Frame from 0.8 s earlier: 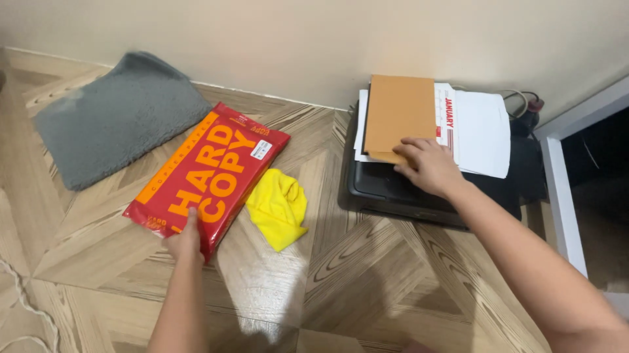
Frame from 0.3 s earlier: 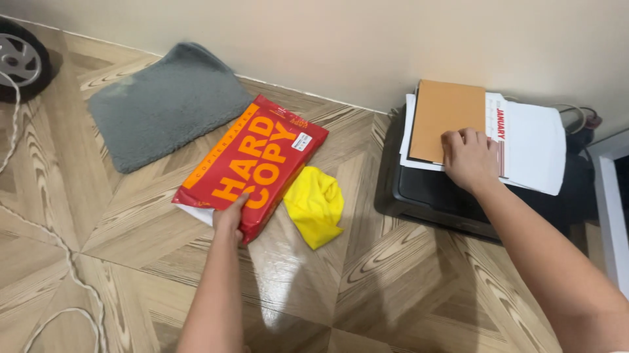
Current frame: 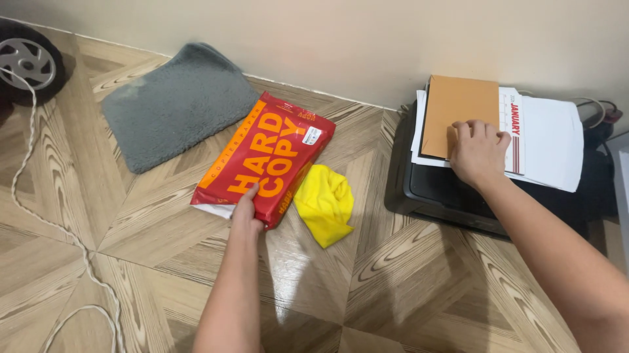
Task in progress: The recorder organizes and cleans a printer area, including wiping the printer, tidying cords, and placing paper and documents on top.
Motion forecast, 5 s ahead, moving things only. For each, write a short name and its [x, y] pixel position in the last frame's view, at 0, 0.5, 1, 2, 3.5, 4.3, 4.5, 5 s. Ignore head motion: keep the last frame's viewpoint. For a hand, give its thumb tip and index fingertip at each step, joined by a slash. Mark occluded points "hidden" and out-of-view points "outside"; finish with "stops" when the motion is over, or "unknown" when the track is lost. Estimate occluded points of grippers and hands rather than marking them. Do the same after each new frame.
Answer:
red pack of copier paper: [265, 159] [249, 151] [361, 105] [484, 121] [394, 81] stops
gray fuzzy mat: [179, 106] [179, 106] [179, 106] [179, 106] [179, 106] [376, 4] outside [517, 126]
brown envelope and papers stack: [494, 132] [456, 175] [456, 175] [456, 175] [456, 175] [456, 175] [456, 175] hidden
left hand: [257, 184]/[257, 183] [253, 166]/[244, 154] [335, 128]/[339, 105] [473, 109]/[436, 81] [170, 131]/[183, 139] outside [548, 6]/[531, 14] [433, 125]/[425, 131]
right hand: [459, 145]/[457, 124] [375, 155]/[386, 132] [622, 95]/[509, 93] [594, 132]/[609, 127] [257, 177]/[265, 155] [544, 34]/[505, 53] outside [615, 181]/[599, 181]

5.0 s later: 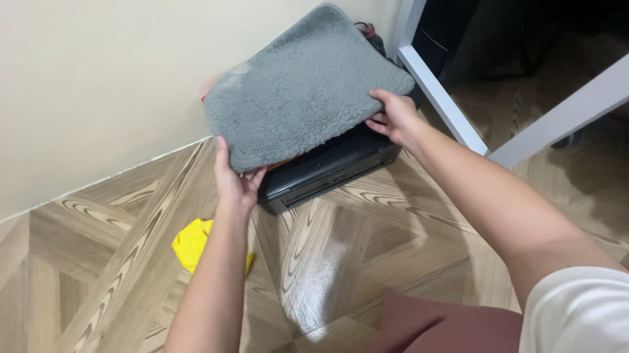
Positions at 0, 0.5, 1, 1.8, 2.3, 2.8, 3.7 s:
gray fuzzy mat: [303, 90] [300, 101] [287, 106] [294, 107] stops
yellow cloth: [197, 245] [197, 245] [197, 245] [231, 150] [343, 165] [421, 117] [389, 72]
left hand: [223, 139]/[237, 140] [232, 150]/[210, 145] [249, 131]/[239, 116] [240, 179]/[220, 162] [254, 179]/[250, 157] [283, 180]/[274, 148] [394, 116]/[380, 82]
right hand: [371, 92]/[370, 95] [375, 107]/[410, 96] [297, 89]/[308, 66] [236, 168]/[225, 141] [298, 190]/[312, 165] [382, 146]/[386, 134] [392, 96]/[388, 88]

